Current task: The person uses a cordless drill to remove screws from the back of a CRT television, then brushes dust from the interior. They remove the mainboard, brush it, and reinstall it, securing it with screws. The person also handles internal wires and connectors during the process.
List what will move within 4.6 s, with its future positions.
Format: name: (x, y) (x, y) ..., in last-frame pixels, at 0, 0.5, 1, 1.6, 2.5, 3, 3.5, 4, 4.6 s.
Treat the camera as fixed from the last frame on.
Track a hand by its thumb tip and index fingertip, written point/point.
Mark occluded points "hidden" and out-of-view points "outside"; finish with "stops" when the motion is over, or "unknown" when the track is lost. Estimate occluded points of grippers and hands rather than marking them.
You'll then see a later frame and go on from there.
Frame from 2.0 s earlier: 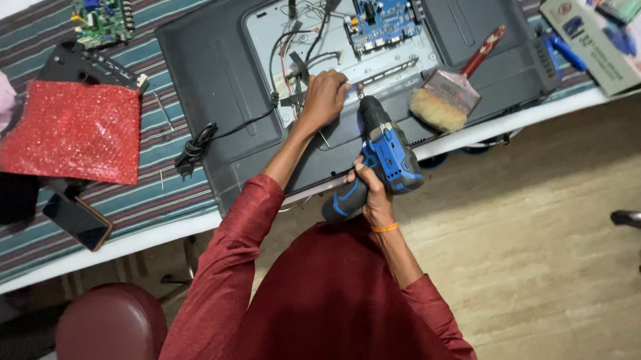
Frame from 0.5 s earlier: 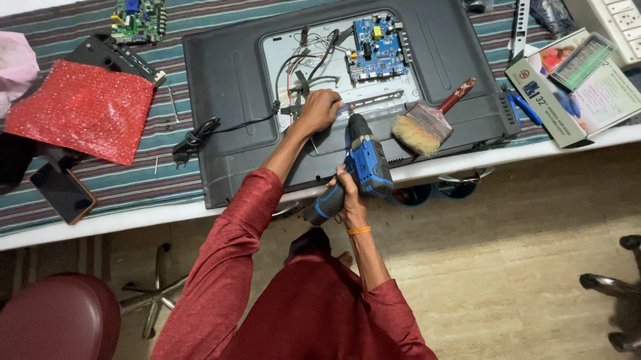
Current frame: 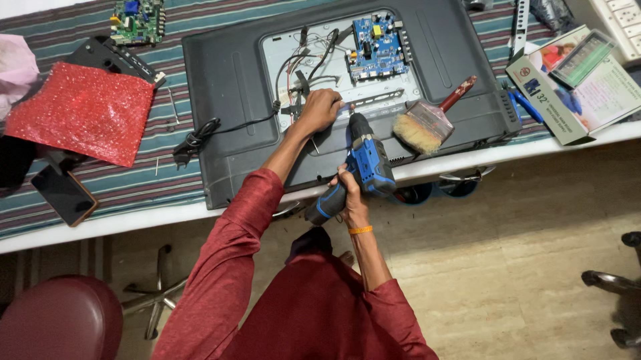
blue and black cordless drill: (367, 163) (366, 161) (416, 203) (407, 236) (452, 42) (449, 56) stops
wide red-handled paintbrush: (430, 120) (430, 120) (430, 120) (430, 120) (430, 120) (430, 120) (443, 151) (337, 66) (433, 94)
left hand: (343, 102)/(340, 102) (343, 101)/(340, 99) (323, 76)/(319, 73) (306, 146)/(277, 125) (288, 148)/(258, 139) (300, 142)/(281, 129) (351, 148)/(334, 132) stops
right hand: (341, 169)/(339, 168) (345, 174)/(345, 160) (390, 214)/(395, 192) (394, 245)/(402, 232) (470, 50)/(462, 20) (450, 108)/(471, 103) (445, 175)/(466, 171) (344, 91)/(337, 84) (448, 102)/(447, 104)

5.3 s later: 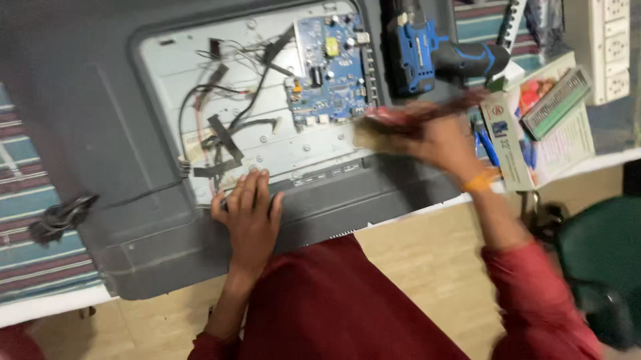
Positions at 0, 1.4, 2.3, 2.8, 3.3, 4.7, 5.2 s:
wide red-handled paintbrush: (396, 125) (521, 148) (259, 257) (371, 192) (531, 148) (448, 198) (448, 198)
blue mainboard: (330, 70) (330, 70) (330, 70) (330, 70) (330, 70) (327, 78) (320, 99)
left hand: (281, 197)/(265, 175) (276, 201)/(262, 183) (144, 234)/(130, 216) (220, 263)/(214, 245) (217, 288)/(204, 271) (291, 107)/(284, 112) (279, 122)/(272, 124)
right hand: (390, 145)/(394, 118) (496, 158)/(511, 138) (316, 231)/(320, 219) (378, 199)/(394, 170) (468, 161)/(473, 154) (357, 84)/(376, 67) (350, 106)/(365, 82)

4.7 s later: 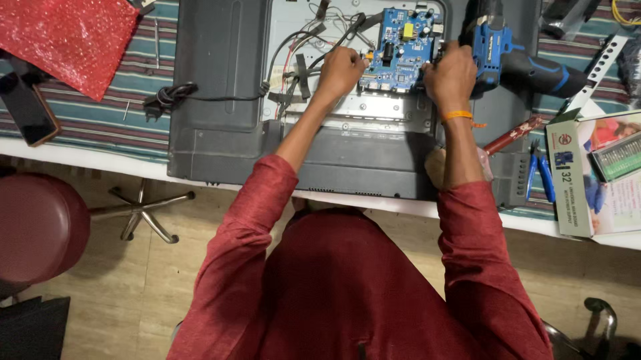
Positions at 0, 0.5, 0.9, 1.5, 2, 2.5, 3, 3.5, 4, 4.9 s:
blue mainboard: (404, 50) (392, 62) (390, 70) (389, 72) (390, 69) (390, 69) (394, 70) (393, 67) (395, 68) (401, 58)
left hand: (368, 62)/(360, 68) (354, 71)/(348, 74) (355, 80)/(346, 79) (353, 85)/(344, 78) (337, 85)/(338, 66) (353, 117)/(356, 67) (349, 119)/(359, 63) (348, 119)/(358, 63) (353, 87)/(339, 65) (358, 72)/(356, 75)
right hand: (427, 66)/(447, 53) (416, 78)/(435, 58) (417, 81)/(435, 61) (420, 82)/(435, 60) (418, 83)/(435, 62) (422, 81)/(435, 62) (430, 78)/(441, 65) (430, 77)/(441, 64) (432, 73)/(441, 62) (433, 60)/(442, 56)

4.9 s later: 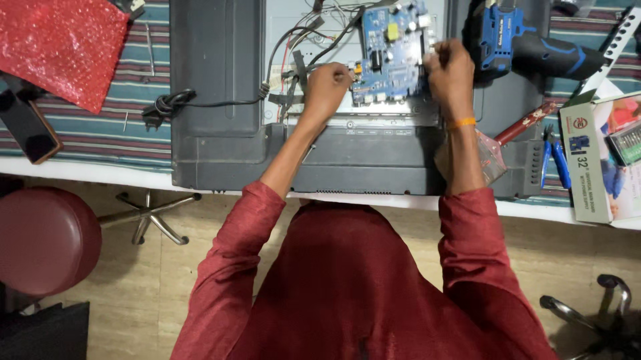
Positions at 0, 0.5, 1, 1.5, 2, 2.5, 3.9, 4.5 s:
wide red-handled paintbrush: (487, 150) (487, 150) (487, 150) (487, 150) (489, 160) (494, 67) (387, 35) (449, 16)
blue mainboard: (393, 55) (522, 13) outside outside stops
taped bundle of internal wires: (311, 45) (311, 45) (311, 45) (311, 45) (329, 38) (307, 29) (300, 20) (300, 19)
left hand: (349, 73)/(347, 75) (338, 74)/(340, 72) (243, 140)/(244, 134) (335, 77)/(368, 33) (324, 44)/outside (309, 19)/(305, 4) (304, 26)/(300, 2) (306, 21)/(304, 2)
right hand: (427, 55)/(436, 49) (557, 8)/outside outside (493, 171)/(527, 144) (464, 184)/(506, 161) (472, 110)/(496, 77) (400, 30)/(406, 29) (446, 82)/(433, 66)

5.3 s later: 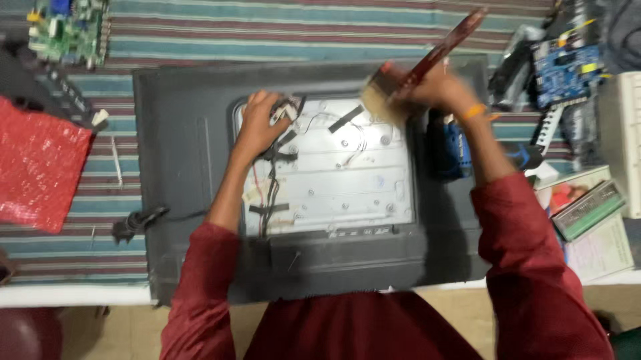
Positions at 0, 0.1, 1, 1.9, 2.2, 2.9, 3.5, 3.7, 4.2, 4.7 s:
wide red-handled paintbrush: (403, 84) (425, 39) (289, 102) (251, 131) (244, 108) (275, 289) (411, 231) (442, 242) (297, 267) (162, 251)
taped bundle of internal wires: (285, 122) (281, 123) (275, 171) stops
black power cord: (143, 219) (143, 219) (143, 219) (139, 205) (141, 209) (140, 189) stops
long silver screw: (294, 261) (294, 261) (294, 261) (294, 261) (294, 261) (273, 250) (253, 239) (247, 236) (58, 246) (61, 260)
left hand: (287, 120)/(283, 100) (288, 121)/(282, 100) (220, 123)/(208, 96) (178, 139)/(170, 144) (194, 148)/(183, 149) (245, 145)/(238, 138) (306, 251)/(299, 242) (250, 242)/(241, 237) (66, 234)/(50, 237) (20, 252)/(17, 246)
right hand: (400, 89)/(416, 52) (417, 59)/(434, 41) (287, 131)/(290, 108) (261, 109)/(255, 98) (257, 109)/(252, 91) (284, 279)/(265, 265) (404, 237)/(411, 227) (420, 249)/(440, 238) (283, 279)/(282, 254) (170, 269)/(164, 243)

